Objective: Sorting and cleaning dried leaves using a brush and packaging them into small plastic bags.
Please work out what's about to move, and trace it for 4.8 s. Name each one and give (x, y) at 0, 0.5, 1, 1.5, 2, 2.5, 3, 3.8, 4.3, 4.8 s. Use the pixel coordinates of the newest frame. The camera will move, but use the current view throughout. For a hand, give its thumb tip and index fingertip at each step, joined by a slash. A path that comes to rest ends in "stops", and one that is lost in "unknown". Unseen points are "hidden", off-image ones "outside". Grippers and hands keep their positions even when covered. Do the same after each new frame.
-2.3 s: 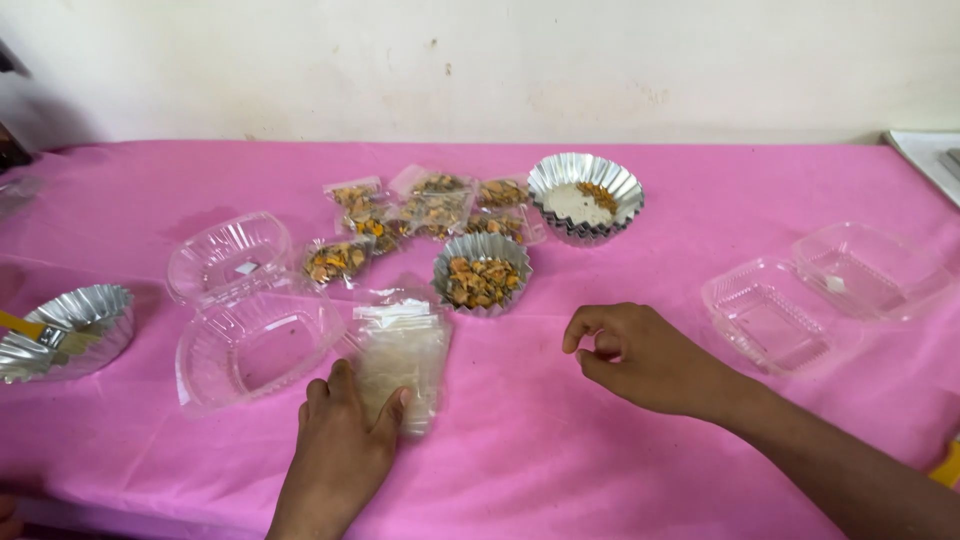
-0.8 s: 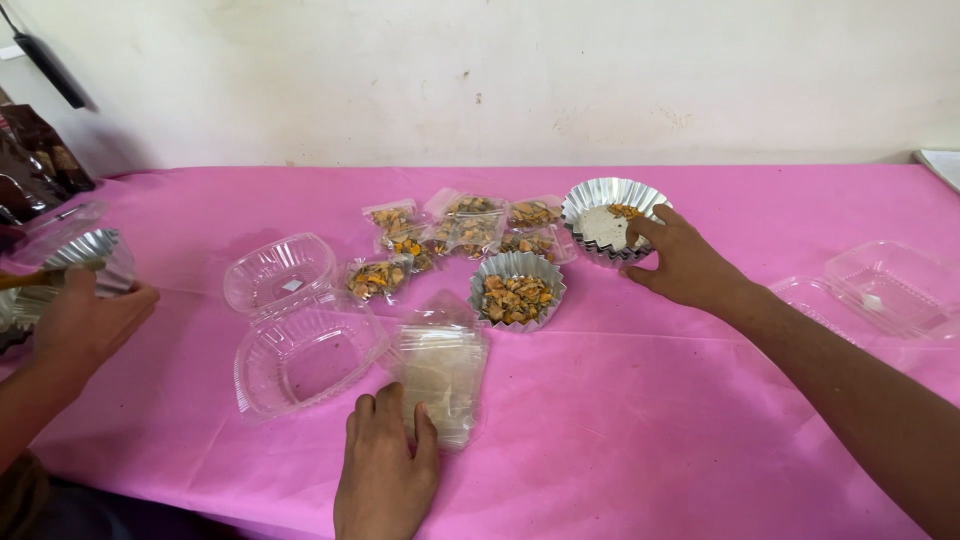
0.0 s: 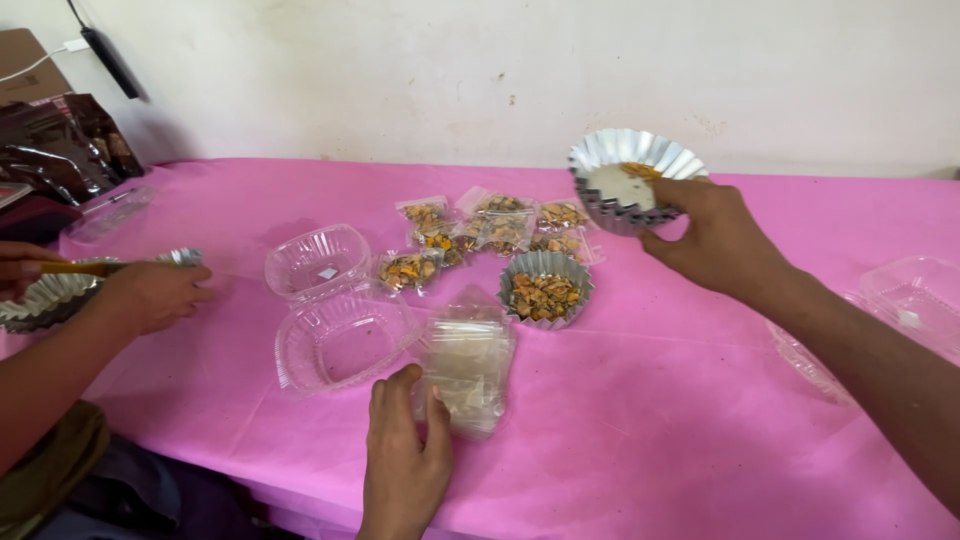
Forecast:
stack of large fluted metal tins: (636, 179) (214, 331) (156, 345) (181, 349) (167, 354) (168, 327) outside stops
pile of empty small plastic bags: (466, 364) (466, 364) (466, 364) (466, 364) (466, 364) (466, 364) (473, 381) (484, 398) (478, 386) (477, 391)
left hand: (433, 396)/(420, 368) (159, 389)/(239, 308) (182, 393)/(179, 356) (173, 390)/(160, 355) (152, 395)/(192, 376) (83, 387)/(172, 355) (193, 411)/(246, 387) (168, 456)/(249, 429) (460, 417)/(441, 386) (61, 301)/(148, 277)
right hand: (646, 237)/(639, 210) (314, 386)/(300, 366) (257, 407)/(241, 390) (249, 254)/(210, 212) (253, 326)/(186, 276) (330, 421)/(260, 451) (494, 430)/(471, 393) (526, 439)/(491, 363) (530, 455)/(485, 408) (538, 461)/(496, 411)

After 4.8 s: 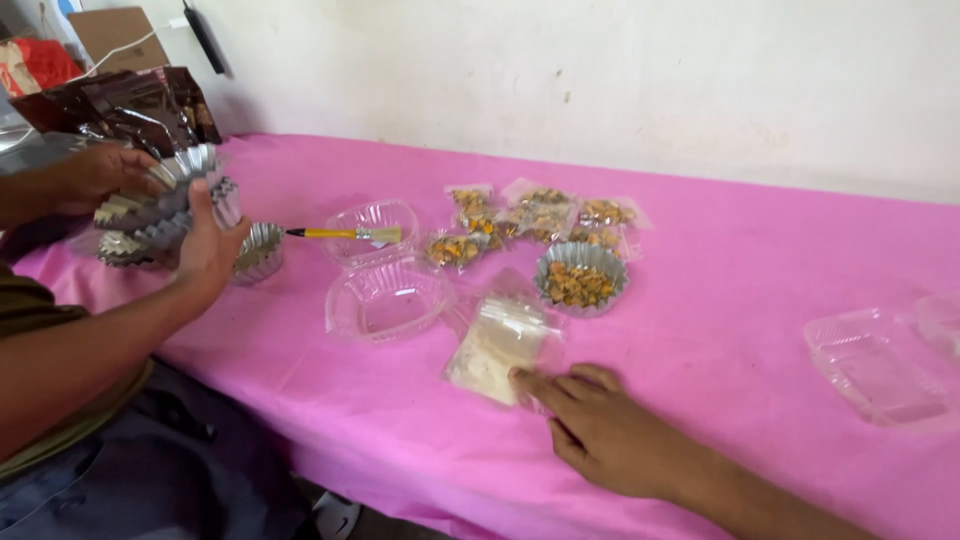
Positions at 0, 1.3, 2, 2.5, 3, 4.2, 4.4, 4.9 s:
pile of empty small plastic bags: (499, 348) (487, 345) (481, 349) (491, 347) (507, 337) (522, 353) stops
left hand: (149, 244)/(218, 234) outside/(52, 303) (111, 262)/(180, 286) (74, 271)/(134, 302) unknown
right hand: (549, 430)/(515, 379) (545, 422)/(510, 378) (538, 421)/(505, 378) (539, 423)/(511, 366) (548, 414)/(526, 366) (562, 422)/(558, 414) (562, 421)/(545, 397) (723, 362)/(720, 323)

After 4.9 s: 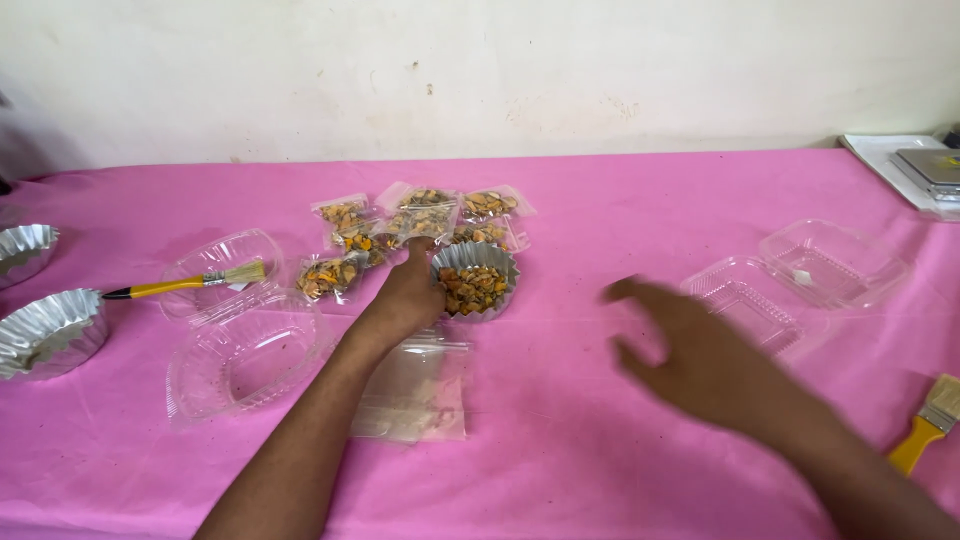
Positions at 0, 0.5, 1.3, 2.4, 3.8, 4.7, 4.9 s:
fluted metal tin of dried leaves: (474, 282) (494, 294) (512, 303) (514, 316) (494, 301) stops
clear plastic clamshell container: (789, 285) (710, 319) (714, 287) (726, 271) stops
wide yellow-handled brush: (926, 426) (926, 426) (926, 426) (926, 426) (926, 444) (908, 431) (886, 432)
single empty clear zip bag: (439, 390) (439, 390) (439, 390) (490, 444) (465, 391) stops
left hand: (434, 298)/(432, 243) (457, 282)/(464, 275) (469, 292)/(467, 280) (473, 295)/(480, 296) (447, 315)/(472, 303) (589, 295)/(588, 295) (592, 301)/(585, 305)
right hand: (616, 344)/(608, 303) (616, 385)/(612, 363) (624, 350)/(618, 315) (527, 513)/(507, 459) (858, 434)/(802, 403) (885, 430)/(878, 425) (862, 440)/(843, 382)

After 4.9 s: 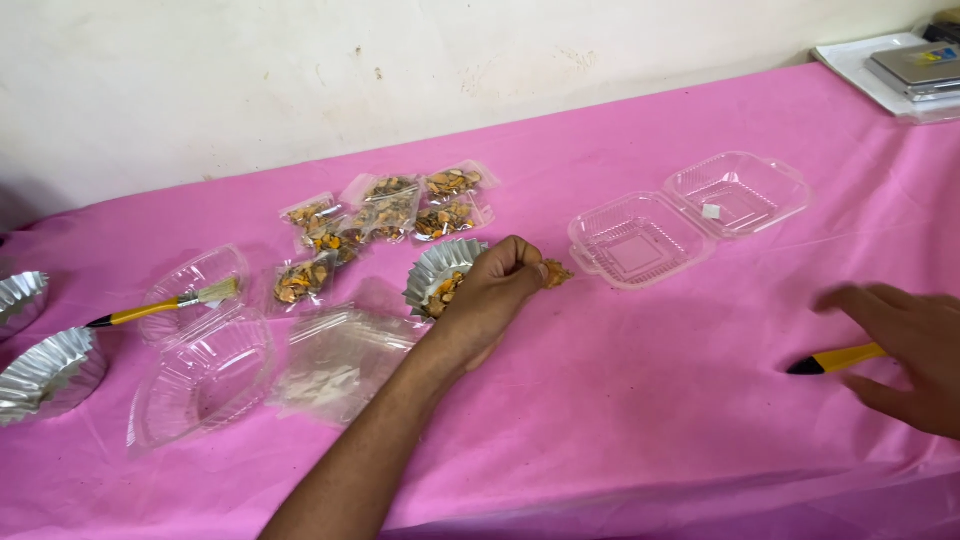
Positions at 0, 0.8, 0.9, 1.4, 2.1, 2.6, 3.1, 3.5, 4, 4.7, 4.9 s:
fluted metal tin of dried leaves: (446, 279) (446, 279) (446, 279) (446, 279) (446, 279) (446, 279) (446, 279) (461, 289) (540, 343) (551, 343) (551, 343)
wide yellow-handled brush: (847, 357) (600, 266) (604, 275) (622, 289) (626, 298) (610, 315) (630, 299) (520, 286) (585, 328) (606, 314) (589, 339)
round orange-brown dried leaf piece: (555, 273) (555, 279) (559, 283) (568, 302) (548, 271) (549, 266) (553, 280) (457, 217) (527, 267) (531, 276) (533, 277)
left hand: (547, 270)/(540, 275) (552, 272)/(553, 279) (550, 271)/(554, 282) (561, 290)/(556, 309) (535, 267)/(525, 286) (535, 268)/(523, 287) (538, 271)/(533, 291) (442, 228)/(450, 240) (511, 263)/(499, 288) (521, 274)/(510, 291) (522, 274)/(512, 291)
right hand: (842, 367)/(819, 312) (572, 279)/(568, 280) (576, 282)/(573, 285) (595, 286)/(591, 283) (655, 273)/(623, 285) (646, 299)/(615, 303) (672, 286)/(632, 267) (519, 287)/(518, 289) (588, 336)/(606, 348) (641, 299)/(610, 297) (612, 330)/(594, 318)

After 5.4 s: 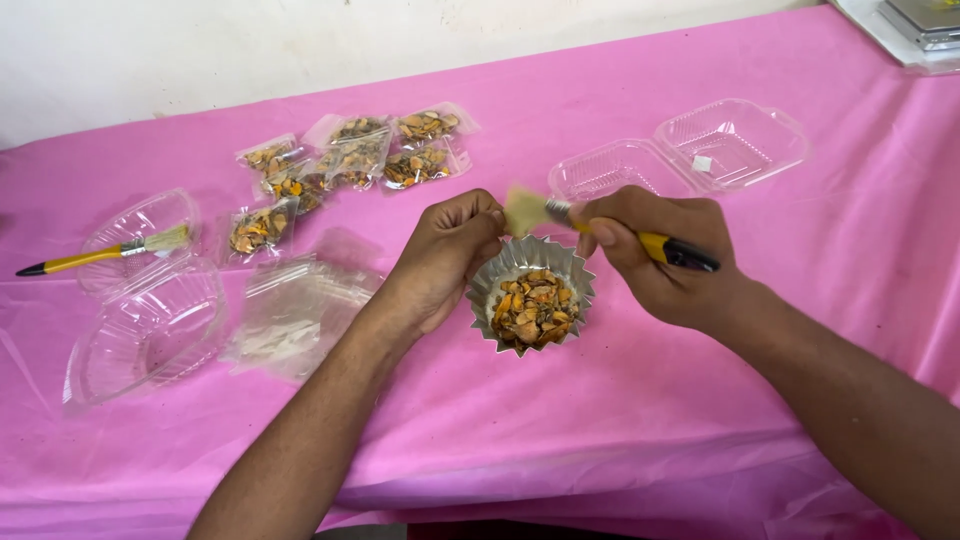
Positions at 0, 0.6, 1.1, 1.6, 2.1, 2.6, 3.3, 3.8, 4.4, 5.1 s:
wide yellow-handled brush: (610, 231) (627, 219) (612, 235) (613, 183) (578, 204) (564, 215) (585, 247) (595, 234) (603, 271) (620, 198)
round orange-brown dried leaf piece: (509, 222) (513, 222) (508, 221) (520, 226) (533, 233) (515, 230) (496, 219) (497, 210) (501, 215) (505, 215)
left hand: (506, 218)/(507, 233) (500, 220)/(499, 237) (499, 220)/(501, 237) (503, 222)/(489, 245) (521, 226)/(519, 247) (501, 221)/(510, 236) (489, 205)/(493, 228) stops
right hand: (593, 220)/(582, 241) (608, 212)/(599, 231) (599, 235)/(594, 257) (590, 212)/(574, 207) (549, 231)/(545, 228) (558, 245)/(537, 234) (583, 250)/(568, 238) (591, 239)/(581, 231) (588, 259)/(577, 259) (614, 212)/(589, 206)

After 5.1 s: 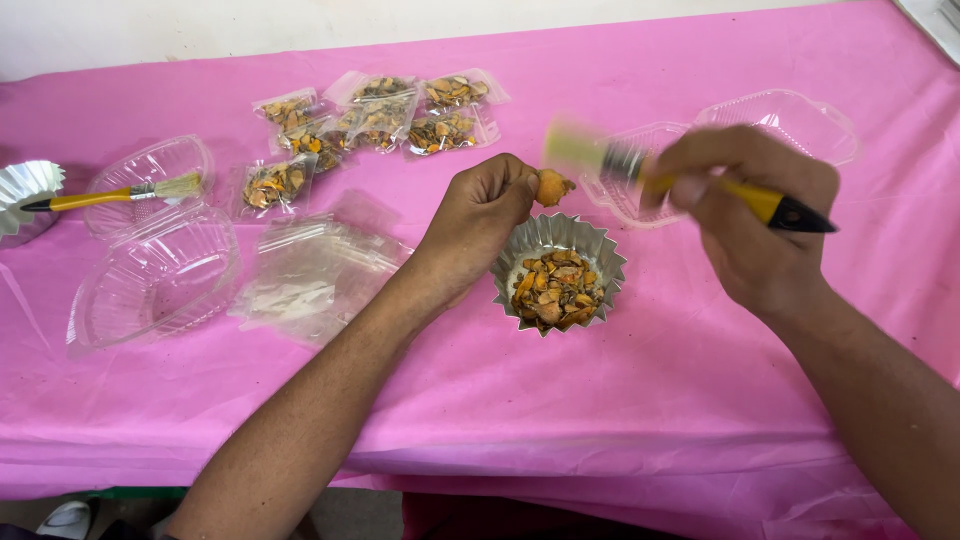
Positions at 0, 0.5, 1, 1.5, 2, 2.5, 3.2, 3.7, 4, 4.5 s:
wide yellow-handled brush: (687, 179) (627, 176) (717, 118) (694, 137) (686, 221) (695, 198) (661, 246) (663, 243) (701, 180) (706, 190)
round orange-brown dried leaf piece: (552, 187) (580, 221) (658, 161) (655, 164) (655, 164) (655, 164) (655, 164) (655, 164) hidden hidden
small bright orange dried leaf piece: hidden hidden hidden (564, 259) (555, 200) stops
left hand: (534, 184)/(535, 207) (567, 209)/(555, 235) (535, 316)/(533, 327) (553, 247)/(547, 265) (546, 184)/(548, 206) (541, 181)/(540, 207) stops
right hand: (678, 193)/(651, 184) (588, 216)/(592, 216) (676, 149)/(674, 139) (663, 157)/(649, 145) (696, 198)/(669, 200) (703, 184)/(675, 185) (663, 226)/(639, 232) (664, 221)/(638, 229) (708, 163)/(681, 171) (722, 168)/(695, 176)

